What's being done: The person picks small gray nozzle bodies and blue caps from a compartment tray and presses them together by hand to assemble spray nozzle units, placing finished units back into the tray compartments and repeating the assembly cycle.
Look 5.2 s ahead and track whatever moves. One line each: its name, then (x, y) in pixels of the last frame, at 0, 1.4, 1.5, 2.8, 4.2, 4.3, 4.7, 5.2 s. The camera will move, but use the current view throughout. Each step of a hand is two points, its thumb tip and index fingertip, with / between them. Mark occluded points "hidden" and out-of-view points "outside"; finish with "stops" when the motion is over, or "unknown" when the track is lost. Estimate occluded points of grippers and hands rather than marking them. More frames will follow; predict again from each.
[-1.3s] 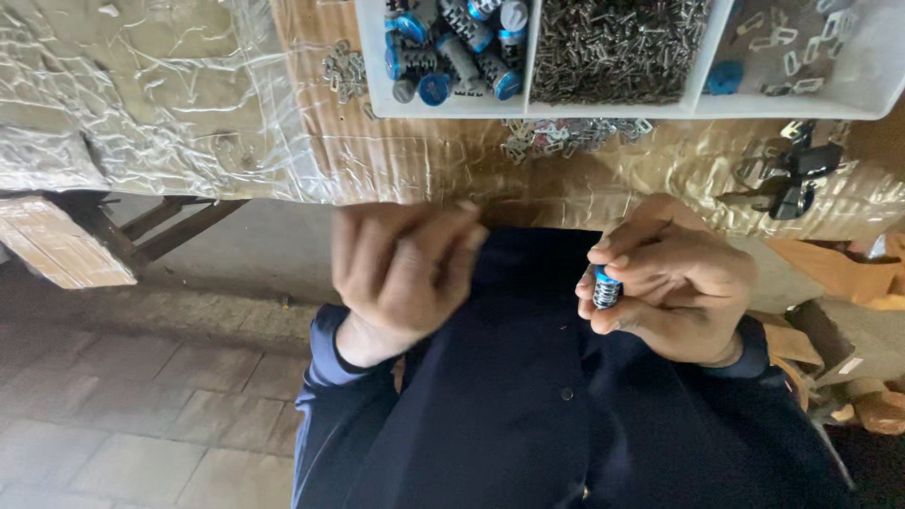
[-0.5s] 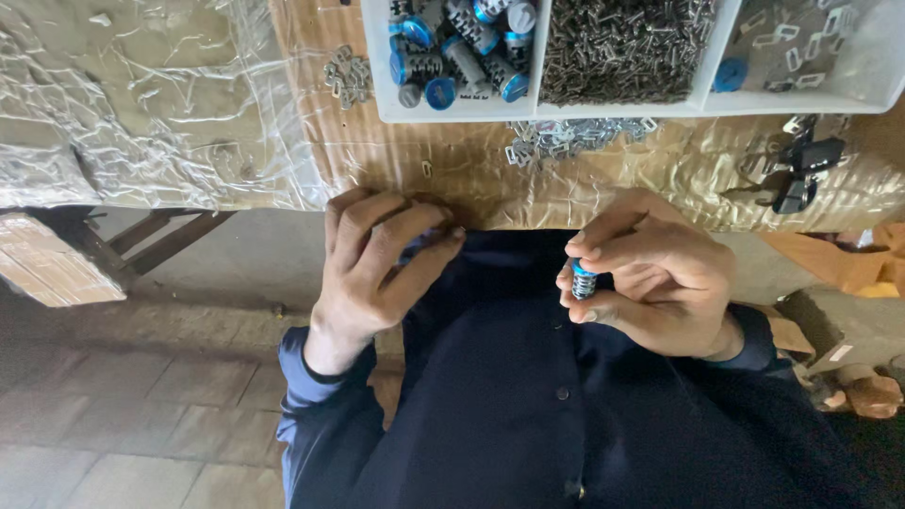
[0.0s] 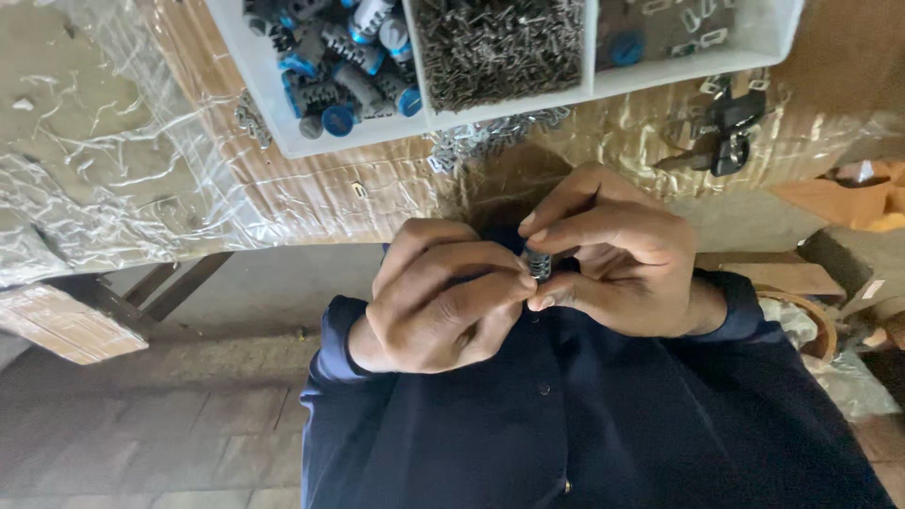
gray cylinder with blue cap: (539, 263) (518, 279) (508, 274) (571, 322) hidden hidden hidden hidden
bunch of black-headed keys: (724, 130) (310, 414) (416, 350) (620, 377) hidden hidden hidden hidden
left hand: (537, 280)/(526, 278) (394, 399)/(356, 375) (416, 371)/(387, 337) (584, 382)/(561, 376) outside outside outside outside
right hand: (538, 293)/(538, 241) (539, 277)/(530, 252) (529, 276)/(523, 247) (572, 325)/(580, 292) outside outside outside outside

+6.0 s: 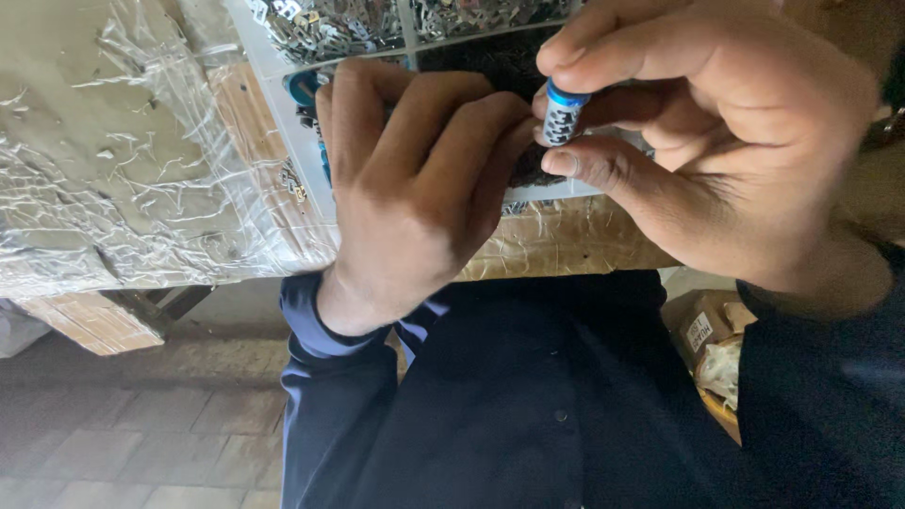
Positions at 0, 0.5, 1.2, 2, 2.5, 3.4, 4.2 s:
gray cylinder with blue cap: (561, 115) (548, 138) (558, 121) (550, 146) (545, 161) (553, 136) (564, 128)
left hand: (531, 125)/(518, 96) (514, 141)/(495, 128) (524, 132)/(510, 110) (514, 172)/(459, 159) (510, 169)/(454, 144) (513, 166)/(467, 139) (527, 134)/(504, 113)
right hand: (558, 147)/(574, 64) (544, 166)/(564, 96) (551, 143)/(575, 72) (540, 176)/(550, 129) (534, 172)/(557, 117) (562, 163)/(586, 86) (570, 152)/(592, 72)

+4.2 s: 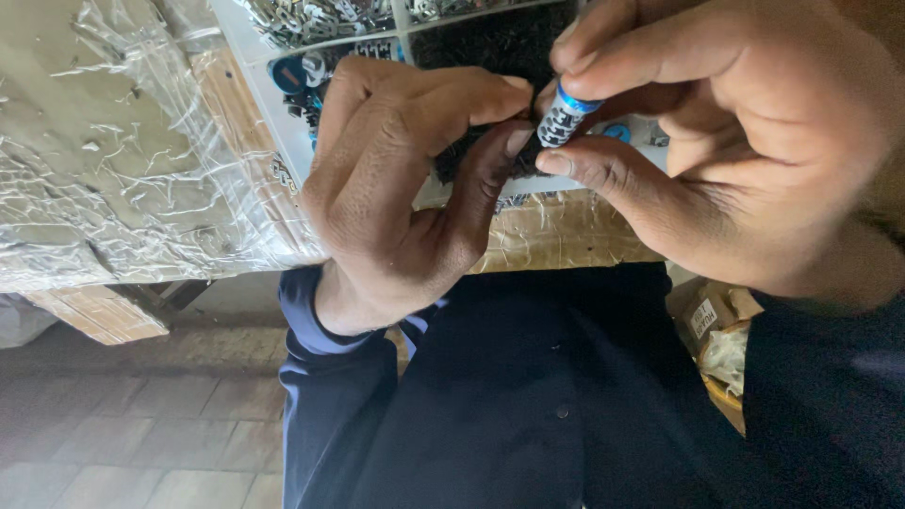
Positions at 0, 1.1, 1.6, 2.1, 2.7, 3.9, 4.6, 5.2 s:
gray cylinder with blue cap: (566, 116) (567, 140) (557, 133) (553, 146) (564, 146) (561, 127) (566, 110) (558, 140)
left hand: (526, 123)/(500, 100) (558, 165)/(528, 123) (539, 151)/(519, 117) (535, 171)/(503, 128) (520, 169)/(502, 144) (519, 126)/(498, 106) (516, 129)/(477, 115) (554, 152)/(494, 120)
right hand: (572, 141)/(596, 54) (566, 169)/(597, 88) (568, 156)/(591, 85) (570, 168)/(568, 119) (560, 172)/(596, 105) (575, 147)/(596, 73) (579, 136)/(596, 61) (567, 166)/(572, 107)

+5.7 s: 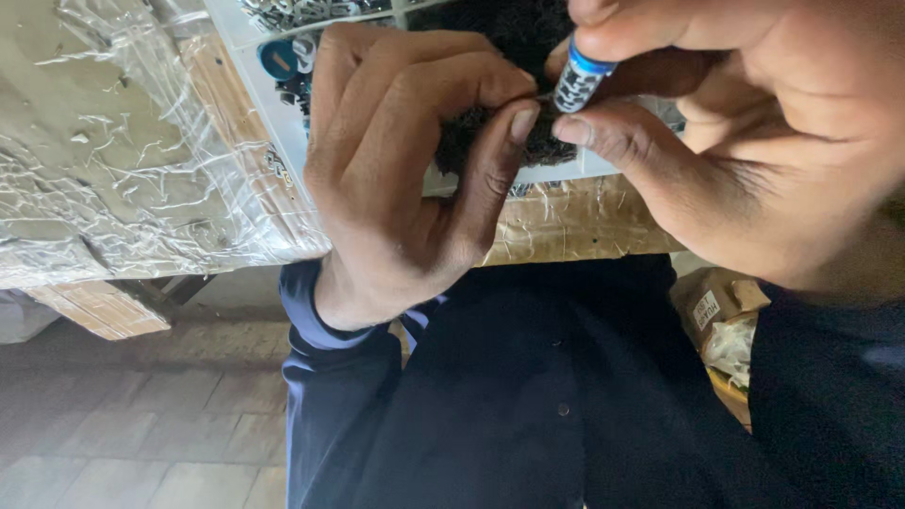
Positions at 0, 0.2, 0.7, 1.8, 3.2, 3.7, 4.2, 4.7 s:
gray cylinder with blue cap: (581, 79) (579, 99) (549, 122) (583, 98) (595, 81) (575, 112) (726, 98) (618, 348)
left hand: (540, 94)/(514, 79) (547, 131)/(519, 105) (555, 147)/(517, 126) (535, 114)/(510, 95) (543, 118)/(516, 90) (562, 145)/(519, 112) (546, 152)/(542, 140) (785, 201)/(810, 186)
right hand: (588, 128)/(606, 34) (577, 141)/(591, 56) (570, 137)/(571, 116) (581, 145)/(594, 55) (586, 137)/(612, 35) (591, 134)/(605, 76) (734, 188)/(785, 120) (612, 363)/(632, 351)

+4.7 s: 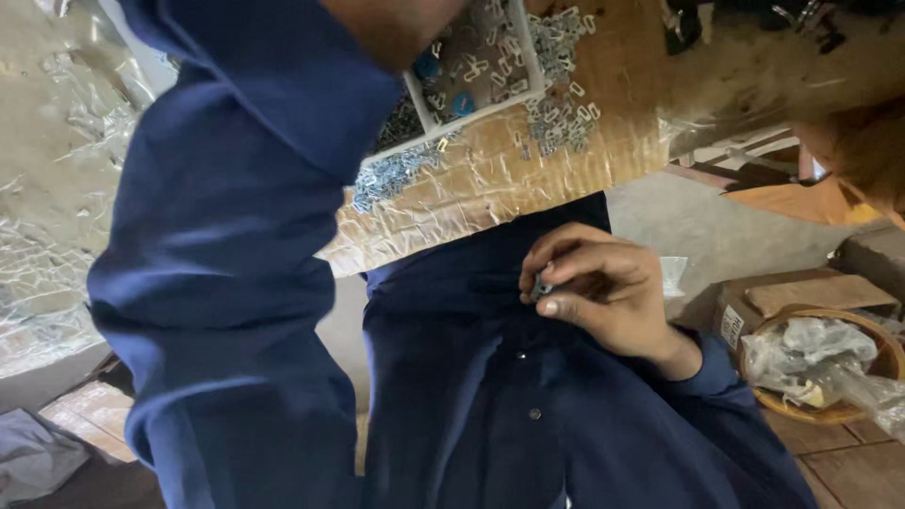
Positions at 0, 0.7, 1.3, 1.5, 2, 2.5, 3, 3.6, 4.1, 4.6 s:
gray cylinder with blue cap: (542, 286) (726, 171) (657, 70) (662, 92) (454, 277) (464, 265) (460, 255) (412, 275) (461, 261) (506, 247)
bunch of black-headed keys: hidden (596, 183) (578, 113) stops
left hand: (561, 74)/(569, 55) (543, 207)/(553, 182) (478, 207)/(488, 195) (449, 227)/(455, 212) (393, 246)/(390, 221) (413, 233)/(400, 201) (439, 251)/(423, 241) (394, 283)/(361, 267) (401, 276)/(388, 266) (500, 249)/(487, 233)
right hand: (544, 304)/(551, 282) (696, 187)/(750, 133) (641, 90)/(687, 28) (645, 116)/(692, 53) (467, 302)/(447, 259) (470, 299)/(458, 251) (471, 277)/(461, 235) (430, 294)/(403, 252) (478, 286)/(460, 236) (511, 275)/(507, 231)

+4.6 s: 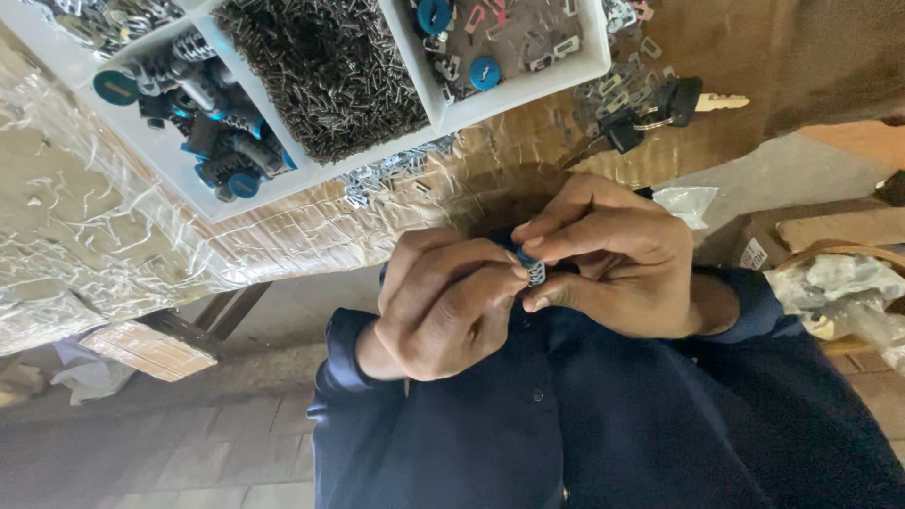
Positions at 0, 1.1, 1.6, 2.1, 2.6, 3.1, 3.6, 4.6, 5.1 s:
gray cylinder with blue cap: (533, 266) (507, 270) (422, 289) (442, 301) (465, 268) (485, 324) (511, 262) (495, 328) (515, 282)
left hand: (527, 274)/(513, 265) (494, 279)/(478, 281) (334, 236)/(253, 210) (368, 231)/(266, 194) (370, 275)/(354, 284) (475, 334)/(453, 271) (433, 262)/(409, 268) (478, 350)/(466, 287) (458, 241)/(446, 221)
right hand: (538, 296)/(536, 250) (520, 289)/(512, 252) (437, 316)/(406, 271) (456, 327)/(428, 288) (474, 295)/(457, 243) (499, 347)/(475, 316) (519, 290)/(507, 231) (522, 362)/(494, 319) (524, 310)/(514, 262)

